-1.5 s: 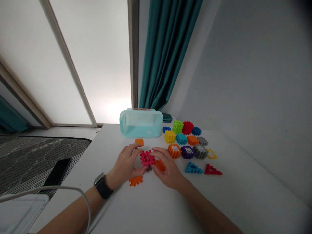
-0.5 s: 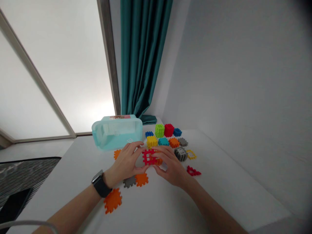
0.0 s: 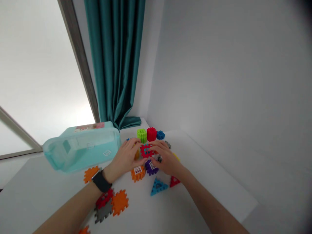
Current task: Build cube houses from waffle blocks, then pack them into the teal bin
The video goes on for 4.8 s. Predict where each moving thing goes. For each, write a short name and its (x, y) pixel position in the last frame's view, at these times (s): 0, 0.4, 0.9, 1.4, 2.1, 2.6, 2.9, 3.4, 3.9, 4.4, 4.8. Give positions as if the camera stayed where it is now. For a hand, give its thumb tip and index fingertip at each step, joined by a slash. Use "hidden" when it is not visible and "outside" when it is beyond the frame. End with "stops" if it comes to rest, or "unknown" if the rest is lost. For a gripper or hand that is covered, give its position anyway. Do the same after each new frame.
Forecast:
red waffle tile: (147, 151) (148, 146) (149, 145) (153, 131) stops
left hand: (145, 158)/(144, 147) (147, 152)/(145, 144) (147, 151)/(145, 140) (144, 149)/(145, 143) (144, 149)/(145, 143) (144, 149)/(145, 144) (144, 149)/(145, 144) (143, 149)/(145, 143) (142, 147)/(143, 143) (138, 155)/(138, 152) (108, 164)/(111, 160)
right hand: (153, 158)/(148, 152) (153, 152)/(148, 147) (154, 150)/(149, 145) (159, 134)/(155, 131) (157, 133)/(153, 130) (157, 133)/(153, 130) (156, 134)/(153, 130) (156, 134)/(153, 130) (152, 137)/(149, 133) (148, 147)/(144, 144) (129, 155)/(124, 155)

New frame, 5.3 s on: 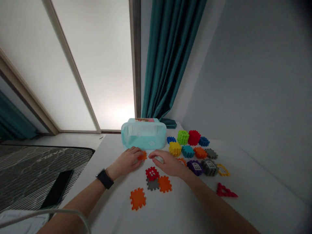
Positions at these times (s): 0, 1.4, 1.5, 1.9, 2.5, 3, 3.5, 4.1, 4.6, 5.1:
left hand: (141, 162)/(144, 158) (147, 171)/(150, 163) (149, 175)/(149, 160) (150, 179)/(151, 165) (148, 176)/(147, 162) (148, 177)/(148, 163) (148, 178)/(148, 164) (151, 183)/(151, 169) (148, 172)/(147, 181) (149, 173)/(147, 182)
right hand: (154, 160)/(148, 159) (157, 171)/(153, 164) (157, 172)/(154, 164) (158, 172)/(154, 164) (158, 176)/(153, 171) (158, 178)/(152, 175) (158, 178)/(153, 174) (159, 181)/(151, 178) (158, 172)/(154, 167) (157, 171)/(154, 170)

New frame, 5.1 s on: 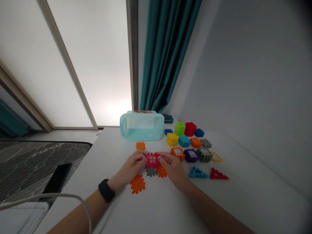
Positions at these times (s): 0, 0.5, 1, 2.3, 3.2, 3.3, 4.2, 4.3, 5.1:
red waffle tile with white window: (153, 160) (152, 159) (152, 157) (164, 145) (194, 122) (193, 122) (192, 123) stops
left hand: (148, 158)/(146, 167) (149, 163)/(149, 161) (150, 166)/(149, 153) (161, 151)/(161, 141) (178, 137)/(181, 134) (178, 138)/(181, 135) (178, 140)/(182, 137) stops
right hand: (156, 157)/(153, 157) (160, 163)/(154, 162) (156, 165)/(153, 156) (167, 151)/(163, 144) (196, 126)/(194, 123) (196, 125)/(193, 122) (195, 126)/(192, 124) stops

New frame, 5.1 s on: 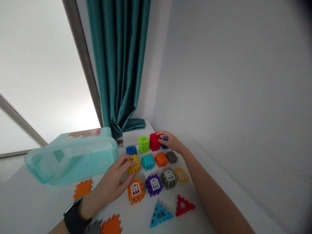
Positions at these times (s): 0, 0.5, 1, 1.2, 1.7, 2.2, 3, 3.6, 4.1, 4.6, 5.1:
orange brick-pattern waffle tile: (83, 189) (83, 189) (83, 189) (83, 189) (80, 193) (72, 203) (85, 215) (78, 211) (79, 210) (79, 207) (80, 209)
left hand: (133, 172)/(137, 167) (128, 170)/(133, 165) (93, 184)/(98, 181) (78, 199)/(85, 190) (74, 204)/(77, 195) (64, 220)/(54, 220) (77, 230)/(78, 204) (73, 228)/(72, 203) (72, 228)/(71, 203) (72, 224)/(71, 202) (73, 227)/(71, 205)
right hand: (158, 140)/(155, 137) (145, 151)/(139, 146) (119, 180)/(111, 178) (104, 192)/(96, 191) (86, 224)/(77, 226) (87, 205)/(84, 188) (84, 208)/(86, 207) (86, 216)/(77, 207) (85, 220)/(75, 208) (86, 218)/(79, 214) (86, 223)/(78, 215)

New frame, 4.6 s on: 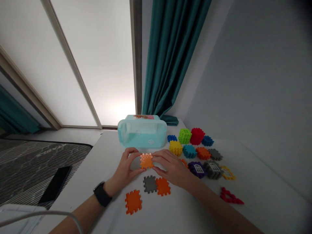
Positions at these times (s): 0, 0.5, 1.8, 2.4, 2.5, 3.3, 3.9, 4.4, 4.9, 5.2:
orange brick-pattern waffle tile: (147, 161) (148, 162) (149, 162) (148, 160) (147, 160) (149, 160) (159, 158) (186, 158) (211, 150) (210, 149)
left hand: (144, 168)/(142, 156) (146, 169)/(144, 157) (145, 163)/(144, 163) (145, 168)/(144, 156) (144, 168)/(143, 155) (146, 168)/(145, 156) (155, 166)/(155, 152) (179, 165)/(178, 153) (192, 157)/(194, 148) (190, 155)/(194, 150)
right hand: (154, 168)/(151, 163) (153, 171)/(150, 163) (155, 164)/(151, 164) (155, 166)/(153, 164) (154, 168)/(152, 162) (153, 168)/(151, 160) (166, 164)/(163, 158) (189, 165)/(184, 155) (213, 156)/(210, 146) (216, 155)/(212, 147)

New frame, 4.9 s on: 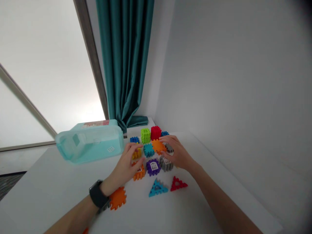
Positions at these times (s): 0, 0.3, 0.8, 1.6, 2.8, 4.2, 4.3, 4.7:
orange brick-pattern waffle tile: (158, 146) (163, 145) (162, 146) (161, 146) hidden (152, 153) stops
joined gray and orange waffle tiles: (111, 200) (111, 200) (111, 200) (111, 200) (111, 200) (110, 199) (109, 199) (101, 193)
left hand: (143, 158)/(144, 148) (142, 156)/(145, 150) (141, 156)/(145, 151) (142, 156)/(146, 153) (140, 161)/(144, 159) (100, 215)/(103, 200) (99, 214)/(102, 199) (90, 209)/(91, 202)
right hand: (163, 151)/(159, 142) (169, 148)/(165, 142) (167, 150)/(164, 146) (166, 151)/(163, 147) (157, 156)/(151, 156) (112, 203)/(105, 207) (114, 202)/(103, 201) (111, 204)/(101, 188)

